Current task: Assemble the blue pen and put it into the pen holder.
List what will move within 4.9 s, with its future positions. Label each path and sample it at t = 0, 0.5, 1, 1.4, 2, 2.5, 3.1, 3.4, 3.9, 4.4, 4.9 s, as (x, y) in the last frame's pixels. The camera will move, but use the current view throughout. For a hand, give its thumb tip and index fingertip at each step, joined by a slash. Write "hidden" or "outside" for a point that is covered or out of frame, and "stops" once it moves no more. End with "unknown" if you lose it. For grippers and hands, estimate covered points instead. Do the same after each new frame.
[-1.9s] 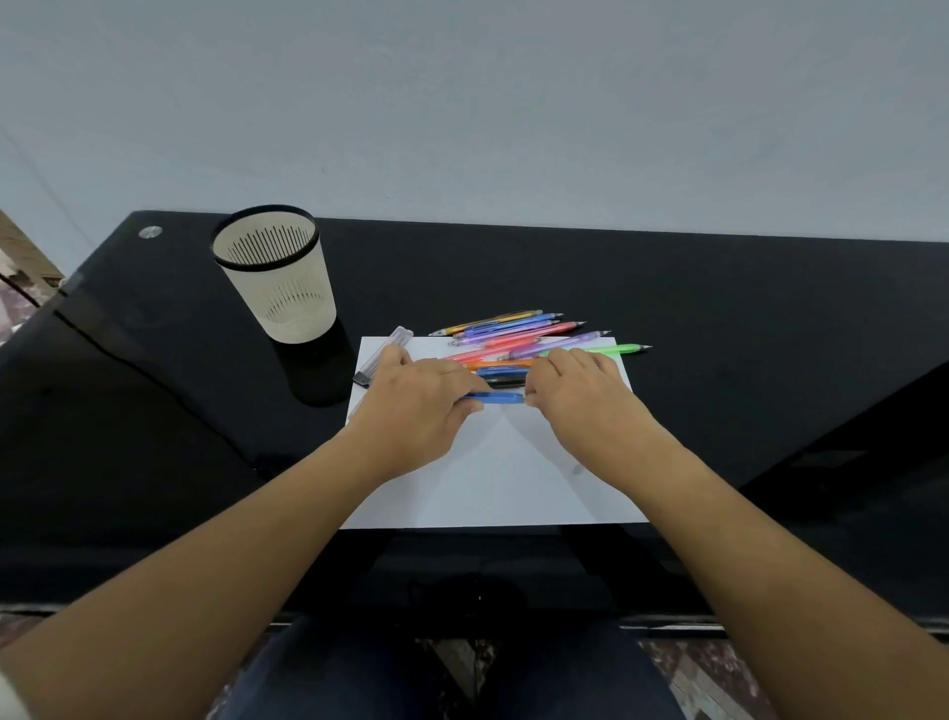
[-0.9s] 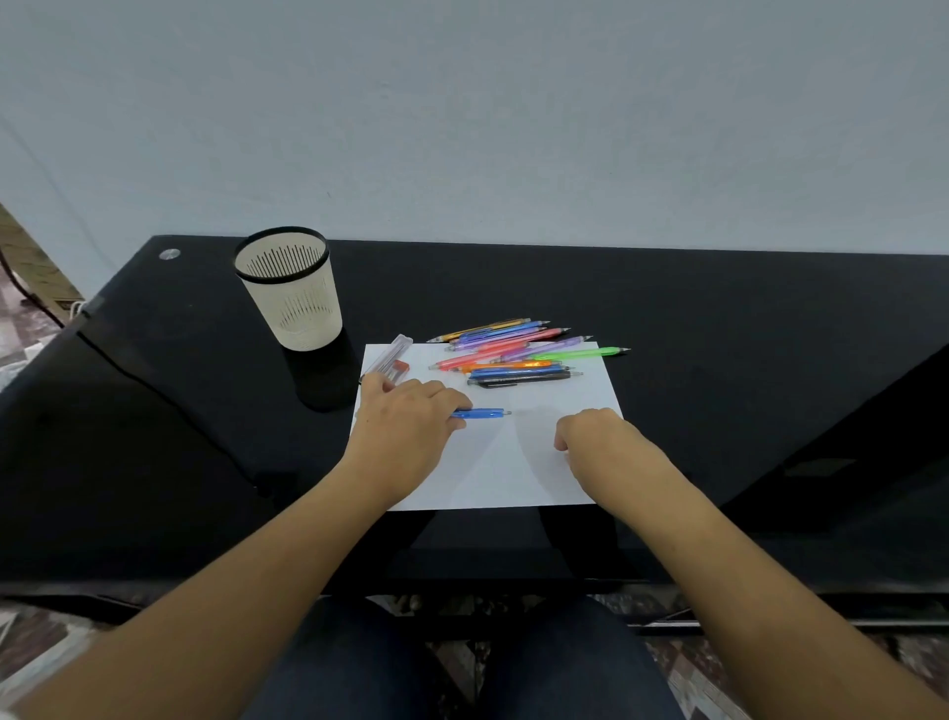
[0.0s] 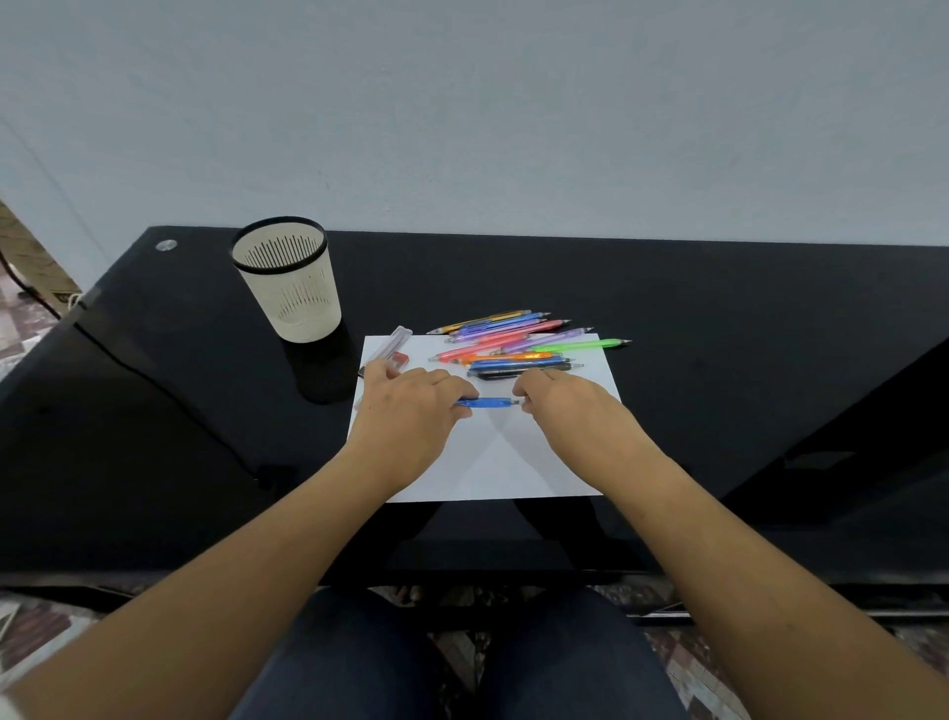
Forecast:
blue mechanical pen: (467, 402) (470, 408) (476, 405) (496, 383) (528, 330) (520, 363) (523, 359) (525, 357) (522, 353) (523, 354) (537, 332)
small clear pen cap: (520, 401) hidden hidden hidden hidden hidden hidden hidden (544, 286) (542, 289) (571, 277)
left hand: (470, 400)/(476, 377) (470, 404)/(476, 385) (475, 403)/(479, 380) (471, 392)/(470, 372) (446, 410)/(449, 384) (442, 411)/(446, 389) (438, 413)/(448, 392) (439, 414)/(447, 392) (438, 414)/(448, 391) (439, 415)/(447, 393) (439, 413)/(442, 385)
right hand: (529, 424)/(514, 389) (517, 421)/(509, 395) (503, 412)/(491, 381) (519, 374)/(511, 354) (534, 316)/(537, 301) (518, 325)/(529, 294) (521, 318)/(539, 283) (525, 313)/(542, 279) (524, 305)/(541, 271) (522, 310)/(538, 273) (543, 303)/(561, 264)

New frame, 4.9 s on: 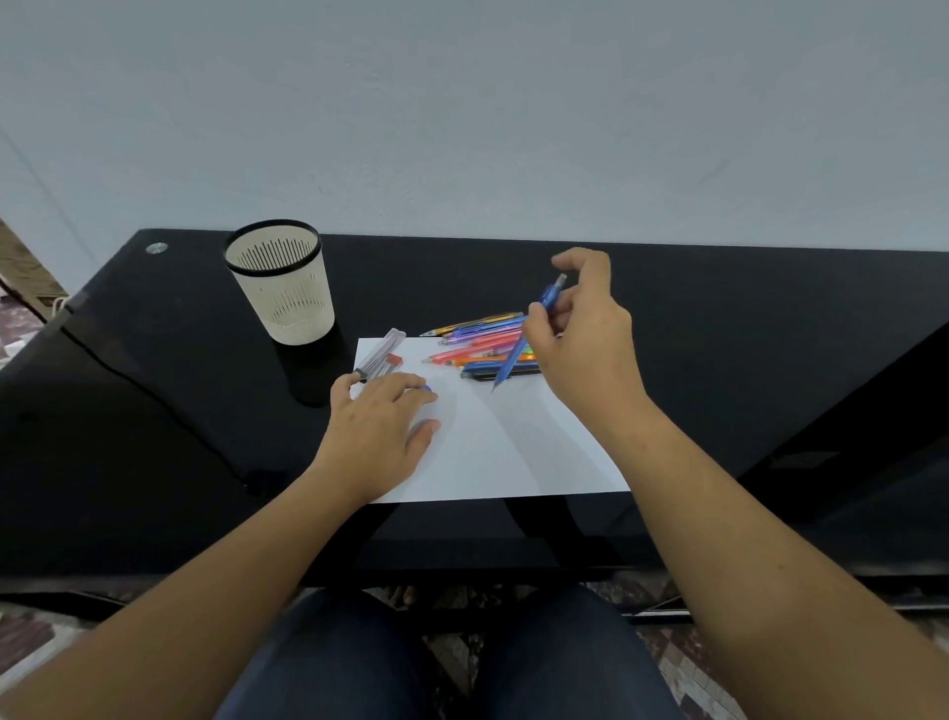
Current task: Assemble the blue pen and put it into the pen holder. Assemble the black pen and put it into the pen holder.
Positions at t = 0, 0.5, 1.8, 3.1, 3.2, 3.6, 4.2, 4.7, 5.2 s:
blue mechanical pen: (529, 333) (514, 374) (431, 293) (538, 276) (559, 283) (557, 307) (516, 349) (512, 354) (501, 329)
white mesh pen holder: (282, 285) (282, 285) (278, 273) (432, 309) (461, 329) (489, 356) (485, 356) (486, 356) (507, 319)
left hand: (432, 414)/(435, 386) (408, 410)/(408, 378) (300, 319)/(231, 275) (398, 325)/(403, 303) (425, 342)/(432, 321) (444, 375)/(450, 351) (408, 380)/(410, 346) (409, 386)/(408, 349) (400, 384)/(395, 345)
right hand: (535, 305)/(552, 266) (533, 372)/(528, 352) (475, 344)/(458, 278) (591, 306)/(571, 263) (614, 309)/(593, 266) (621, 327)/(599, 281) (557, 357)/(508, 308) (515, 379)/(518, 344) (530, 329)/(525, 315)

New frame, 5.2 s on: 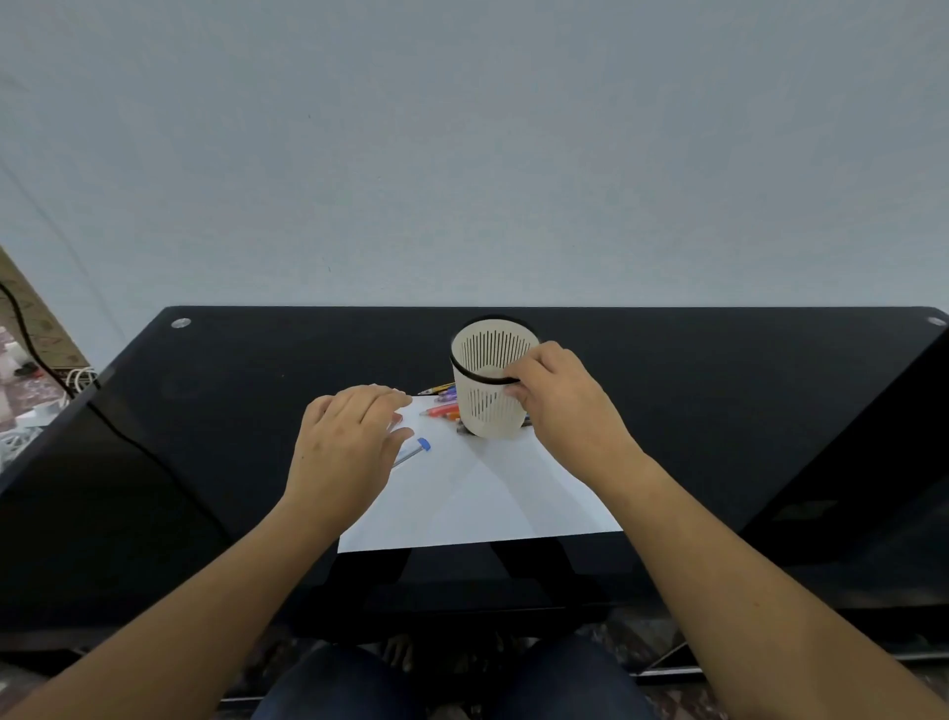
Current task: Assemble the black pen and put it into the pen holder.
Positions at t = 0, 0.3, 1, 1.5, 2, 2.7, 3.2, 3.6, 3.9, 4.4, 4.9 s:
blue mechanical pen: (490, 385) (484, 373) (357, 358) (343, 354) (357, 336) stops
white mesh pen holder: (494, 377) (490, 349) (362, 342) (339, 351) stops
black mechanical pen: (512, 425) (512, 425) (512, 425) (512, 425) (512, 425) (512, 430) (534, 437) (510, 446) (488, 471) (512, 472) (487, 453)
left hand: (402, 437)/(397, 403) (390, 428)/(386, 399) (300, 429)/(293, 411) (281, 436)/(275, 418) (399, 450)/(395, 423) (472, 434)/(466, 410) (451, 451)/(445, 427) (431, 458)/(426, 431) (416, 466)/(410, 438) (462, 466)/(459, 437) (478, 449)/(479, 423)
right hand: (513, 386)/(509, 373) (505, 359)/(504, 332) (375, 331)/(375, 317) (366, 352)/(356, 326) (488, 401)/(485, 379) (531, 423)/(527, 409) (545, 438)/(542, 425) (502, 446)/(493, 430) (474, 465)/(462, 449) (533, 469)/(528, 460) (508, 450)/(507, 444)

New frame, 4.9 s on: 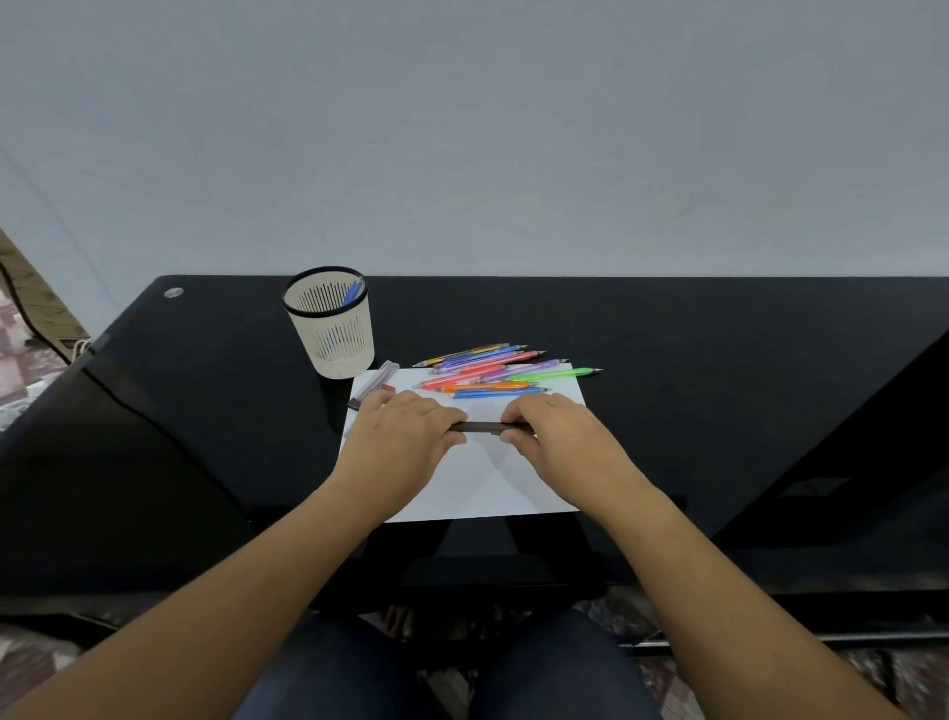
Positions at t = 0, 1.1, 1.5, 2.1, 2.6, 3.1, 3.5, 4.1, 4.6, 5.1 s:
black mechanical pen: (479, 428) (445, 425) (434, 424) (443, 427) (449, 426) (452, 426) (458, 429) (468, 434) (474, 433) (478, 450)
small smoky pen cap: hidden (501, 422) (515, 423) hidden hidden hidden (565, 456) (565, 456) hidden hidden
left hand: (468, 424)/(471, 396) (424, 435)/(427, 420) (414, 424)/(416, 416) (422, 428)/(424, 418) (427, 428)/(429, 416) (435, 422)/(437, 406) (443, 426)/(444, 408) (454, 431)/(457, 411) (462, 429)/(464, 411) (467, 444)/(474, 431)
right hand: (500, 424)/(499, 418) (500, 422)/(496, 407) (520, 419)/(512, 409) (569, 448)/(562, 440) (507, 429)/(509, 401) (527, 417)/(526, 407) (564, 460)/(563, 459) (563, 468)/(564, 445) (512, 439)/(506, 408) (508, 444)/(502, 421)

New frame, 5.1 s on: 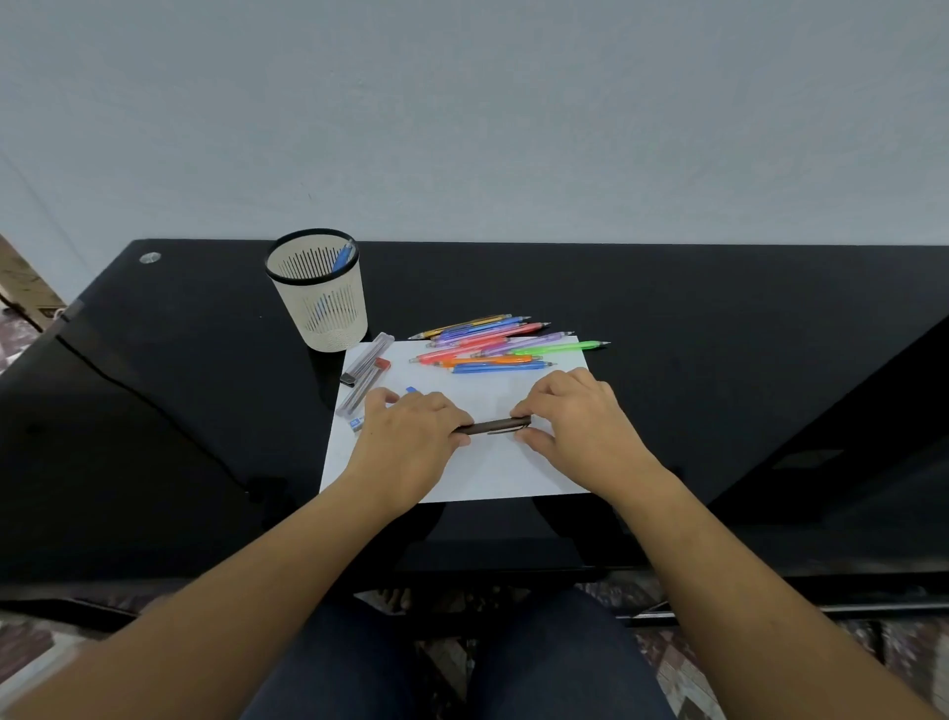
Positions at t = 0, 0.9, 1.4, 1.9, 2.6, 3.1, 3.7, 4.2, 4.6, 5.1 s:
red lead refill case: (363, 387) (363, 387) (355, 385) (380, 380) (480, 425) (481, 425) (476, 424) (473, 420) (468, 421) (465, 415)
left hand: (467, 423)/(474, 409) (380, 414)/(366, 387) (367, 391)/(347, 390) (370, 378)/(355, 378) (470, 422)/(463, 389) (476, 422)/(476, 382) (467, 415)/(468, 381) (465, 412)/(466, 380) (463, 416)/(461, 383) (420, 412)/(453, 383)
right hand: (510, 424)/(504, 399) (476, 416)/(471, 395) (453, 404)/(448, 388) (473, 401)/(466, 379) (520, 431)/(512, 399) (518, 433)/(513, 393) (512, 428)/(518, 400) (513, 421)/(506, 389) (510, 421)/(516, 405) (513, 425)/(515, 388)

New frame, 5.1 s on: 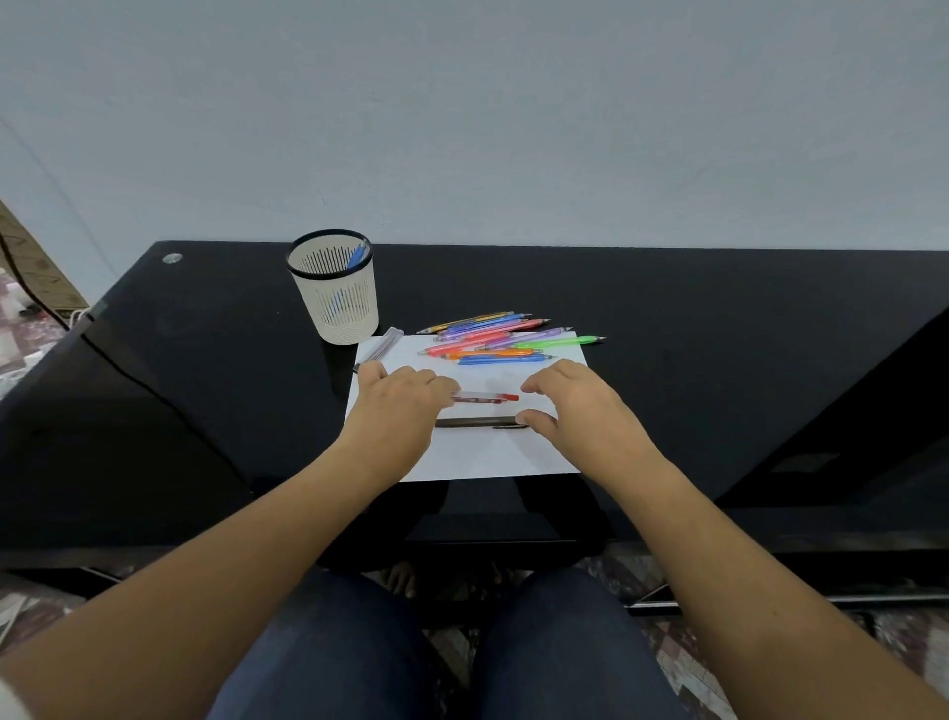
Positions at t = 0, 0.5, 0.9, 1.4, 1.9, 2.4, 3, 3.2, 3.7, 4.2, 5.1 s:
red lead refill case: (472, 396) (473, 398) (477, 393) (472, 389) (475, 388) (472, 384) (467, 370) stops
left hand: (430, 396)/(460, 370) (434, 404)/(467, 374) (463, 404)/(468, 366) (447, 402)/(460, 360) (428, 405)/(459, 356) (434, 403)/(455, 347) (426, 393)/(450, 328) (428, 393)/(450, 331) (428, 391)/(450, 333) (424, 397)/(450, 335) (428, 387)/(461, 322)
right hand: (516, 407)/(518, 374) (516, 391)/(514, 382) (520, 391)/(519, 391) (519, 415)/(518, 381) (506, 413)/(506, 383) (501, 410)/(505, 380) (486, 394)/(495, 365) (487, 389)/(492, 358) (487, 392)/(493, 365) stops

